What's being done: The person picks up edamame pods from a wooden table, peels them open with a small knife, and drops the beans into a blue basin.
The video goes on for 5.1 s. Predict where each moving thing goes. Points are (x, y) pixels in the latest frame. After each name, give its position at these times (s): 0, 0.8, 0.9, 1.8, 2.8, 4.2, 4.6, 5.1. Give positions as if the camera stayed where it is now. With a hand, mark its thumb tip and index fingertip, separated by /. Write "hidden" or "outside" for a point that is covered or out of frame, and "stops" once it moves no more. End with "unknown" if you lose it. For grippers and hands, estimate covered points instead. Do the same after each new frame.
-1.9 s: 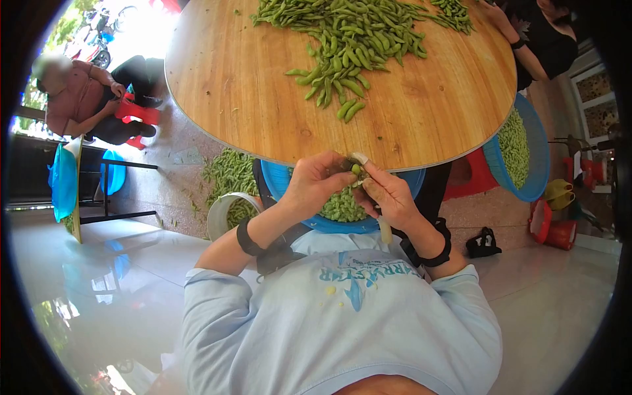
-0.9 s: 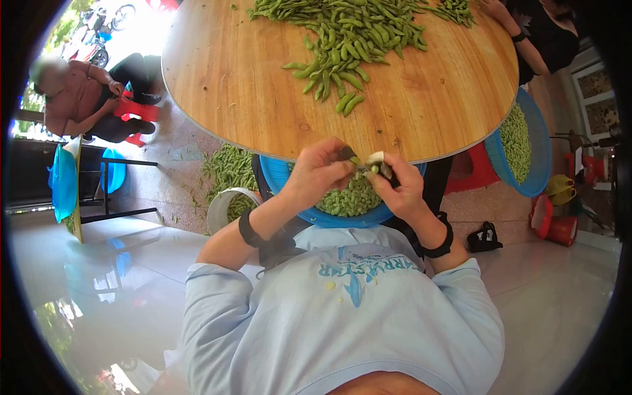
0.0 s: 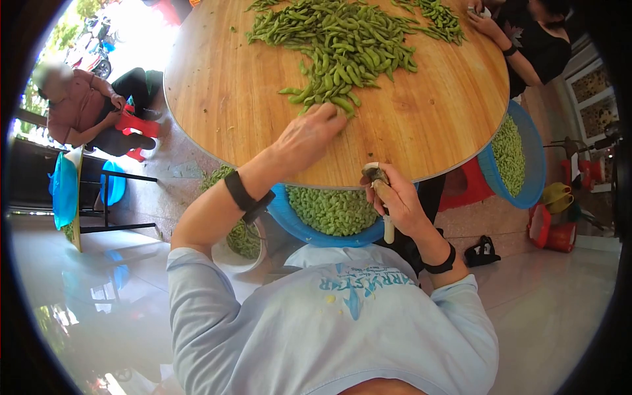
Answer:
small knife with cream handle: (384, 209) (384, 202) (382, 201) (376, 214) (364, 197) (384, 207) (371, 209) (379, 215)
green edamame pod: (339, 111) (370, 139) (369, 145) (356, 161) (356, 188) hidden hidden hidden
green edamame pod: (350, 115) (350, 115) (350, 115) (350, 115) (350, 115) (368, 156) (356, 159) (355, 168)
left hand: (329, 134)/(341, 125) (358, 154)/(357, 140) (357, 158)/(361, 143) (344, 169)/(347, 166) (343, 203)/(348, 191) (354, 159)/(359, 168) (344, 163)/(348, 161) (345, 167)/(350, 169)
right hand: (376, 184)/(366, 171) (385, 160)/(369, 144) (384, 160)/(367, 144) (372, 166)/(356, 163) (357, 194)/(360, 173) (383, 171)/(366, 150) (368, 176)/(357, 154) (376, 177)/(361, 168)

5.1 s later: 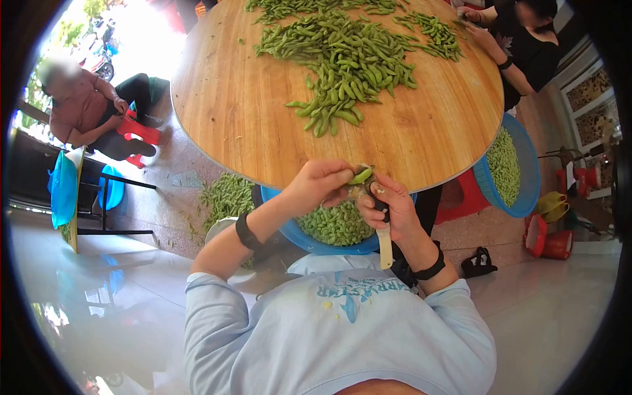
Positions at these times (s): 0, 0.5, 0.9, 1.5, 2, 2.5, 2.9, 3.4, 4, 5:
small knife with cream handle: (382, 221) (382, 225) (386, 192) (378, 199) (379, 211) (406, 190) (407, 190) (385, 214) (373, 221) (380, 214)
green edamame pod: (361, 177) (366, 174) (373, 178) (358, 202) hidden hidden hidden (340, 191) (354, 179) (365, 185)
left hand: (350, 177)/(355, 179) (357, 186)/(356, 186) (356, 194)/(362, 187) (345, 212)/(353, 208) (331, 227)/(330, 217) (349, 225)/(362, 223) (361, 225)/(369, 220) (338, 202)/(341, 186) (349, 186)/(347, 179) (358, 187)/(360, 188)
right hand: (379, 186)/(365, 177) (380, 188)/(366, 180) (369, 187)/(379, 163) (370, 199)/(370, 185) (374, 211)/(373, 197) (393, 174)/(391, 166) (392, 174)/(391, 168) (377, 187)/(362, 177) (367, 193)/(356, 170) (364, 204)/(367, 178)

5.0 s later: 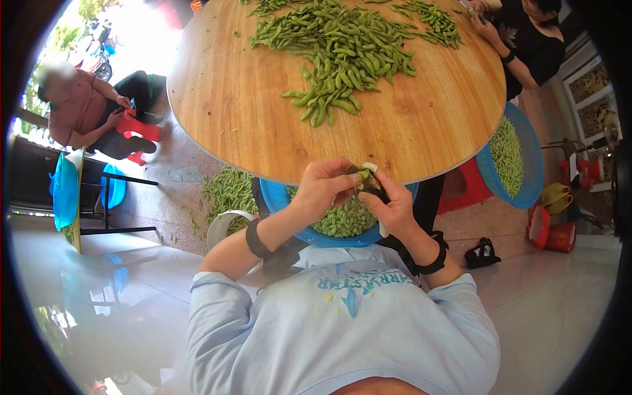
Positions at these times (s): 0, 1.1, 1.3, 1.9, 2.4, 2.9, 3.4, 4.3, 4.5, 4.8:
small knife with cream handle: (379, 205) (379, 184) (379, 191) (379, 204) (377, 214) (378, 213) (378, 182) (369, 206) (365, 210) (366, 198)
green edamame pod: hidden (312, 103) (357, 136) (359, 155) (356, 162) (358, 160) (360, 171) (348, 201) (294, 200) hidden
left hand: (356, 178)/(358, 178) (313, 107)/(311, 97) (346, 145)/(347, 143) (346, 162)/(345, 158) (348, 175)/(344, 162) (345, 160)/(350, 170) (349, 181)/(350, 183) (341, 216)/(346, 204) (289, 209)/(290, 203) (284, 95)/(288, 85)
right hand: (363, 194)/(365, 168) (376, 151)/(363, 134) (375, 153)/(360, 134) (369, 169)/(353, 152) (372, 169)/(358, 165) (375, 171)/(363, 167) (363, 180)/(367, 160) (363, 207)/(362, 196) (355, 217)/(353, 205) (353, 204)/(349, 190)

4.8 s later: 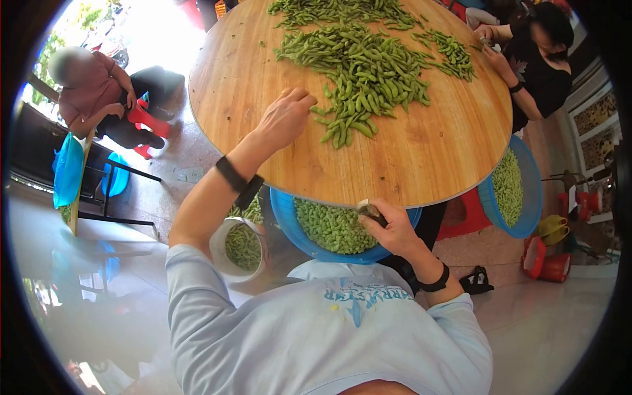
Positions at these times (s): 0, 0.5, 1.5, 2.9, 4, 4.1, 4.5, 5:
small knife with cream handle: (376, 217) (387, 223) (391, 236) (371, 220) (383, 226) (383, 227) (387, 228) (384, 234)
green edamame pod: (316, 109) (359, 165) (373, 192) hidden hidden hidden hidden hidden
green edamame pod: hidden (327, 122) (327, 122) (327, 122) (371, 176) (371, 178) (373, 183) (370, 185)
left hand: (307, 111)/(312, 102) (348, 167)/(352, 168) (360, 193)/(368, 196) (286, 239)/(288, 233) (361, 186)/(361, 182) (362, 186)/(361, 183) (361, 187)/(361, 185) (360, 193)/(364, 184)
right hand: (363, 222)/(361, 208) (384, 191)/(369, 170) (390, 199)/(374, 193) (370, 224)/(369, 211) (382, 192)/(365, 173) (381, 193)/(364, 174) (382, 195)/(366, 182) (382, 196)/(369, 191)

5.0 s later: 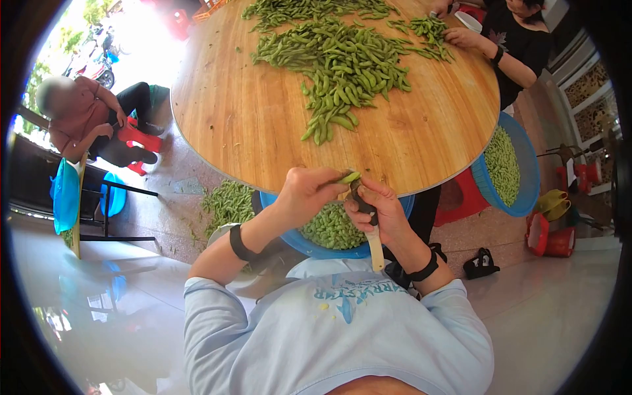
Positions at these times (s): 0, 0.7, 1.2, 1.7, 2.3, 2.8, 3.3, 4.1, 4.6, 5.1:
small knife with cream handle: (371, 226) (367, 187) (373, 221) (373, 229) (373, 232) (372, 226) (364, 225) (402, 213) (380, 199) (379, 201)
green edamame pod: (350, 178) (356, 194) (350, 195) (348, 194) (349, 196) (354, 200) (317, 215) hidden hidden hidden
green edamame pod: hidden hidden hidden hidden hidden hidden hidden (282, 110) (282, 89) (276, 116)
left hand: (342, 187)/(345, 177) (351, 213)/(348, 208) (348, 203)/(351, 193) (340, 199)/(344, 199) (342, 199)/(345, 197) (347, 203)/(351, 201) (313, 226)/(313, 220) (276, 183)/(255, 141) (276, 96)/(280, 84) (274, 121)/(278, 110)
right hand: (365, 188)/(352, 184) (361, 189)/(363, 171) (357, 205)/(356, 197) (360, 203)/(346, 184) (359, 208)/(347, 189) (357, 209)/(351, 193) (356, 228)/(353, 215) (400, 194)/(396, 180) (378, 166)/(367, 159) (375, 171)/(364, 161)

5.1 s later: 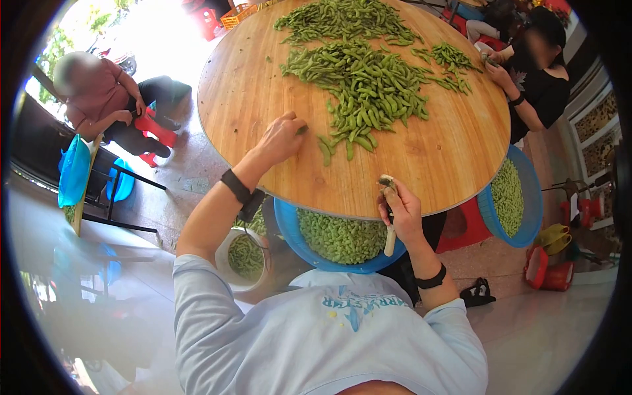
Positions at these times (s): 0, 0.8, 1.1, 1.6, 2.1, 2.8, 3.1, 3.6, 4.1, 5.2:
small knife with cream handle: (390, 219) (373, 239) (377, 240) (380, 241) (376, 241) (377, 224) (374, 224) (371, 239) (398, 238) (384, 239)
green edamame pod: (302, 129) (359, 191) (361, 195) (367, 193) (365, 199) (360, 217) (361, 222) hidden hidden hidden
left hand: (299, 134)/(304, 123) (350, 202)/(352, 199) (350, 203)/(351, 200) (356, 203)/(358, 204) (357, 204)/(359, 205) (355, 221)/(352, 219) (356, 229)/(350, 224) (270, 245)/(276, 239) (257, 208)/(255, 207) (362, 199)/(363, 200)
right hand: (390, 191)/(381, 181) (373, 203)/(357, 189) (374, 205)/(359, 193) (378, 202)/(365, 198) (374, 208)/(363, 201) (367, 223)/(369, 207) (367, 224)/(368, 212) (366, 242)/(365, 229) (384, 231)/(384, 218) (381, 210)/(366, 189)

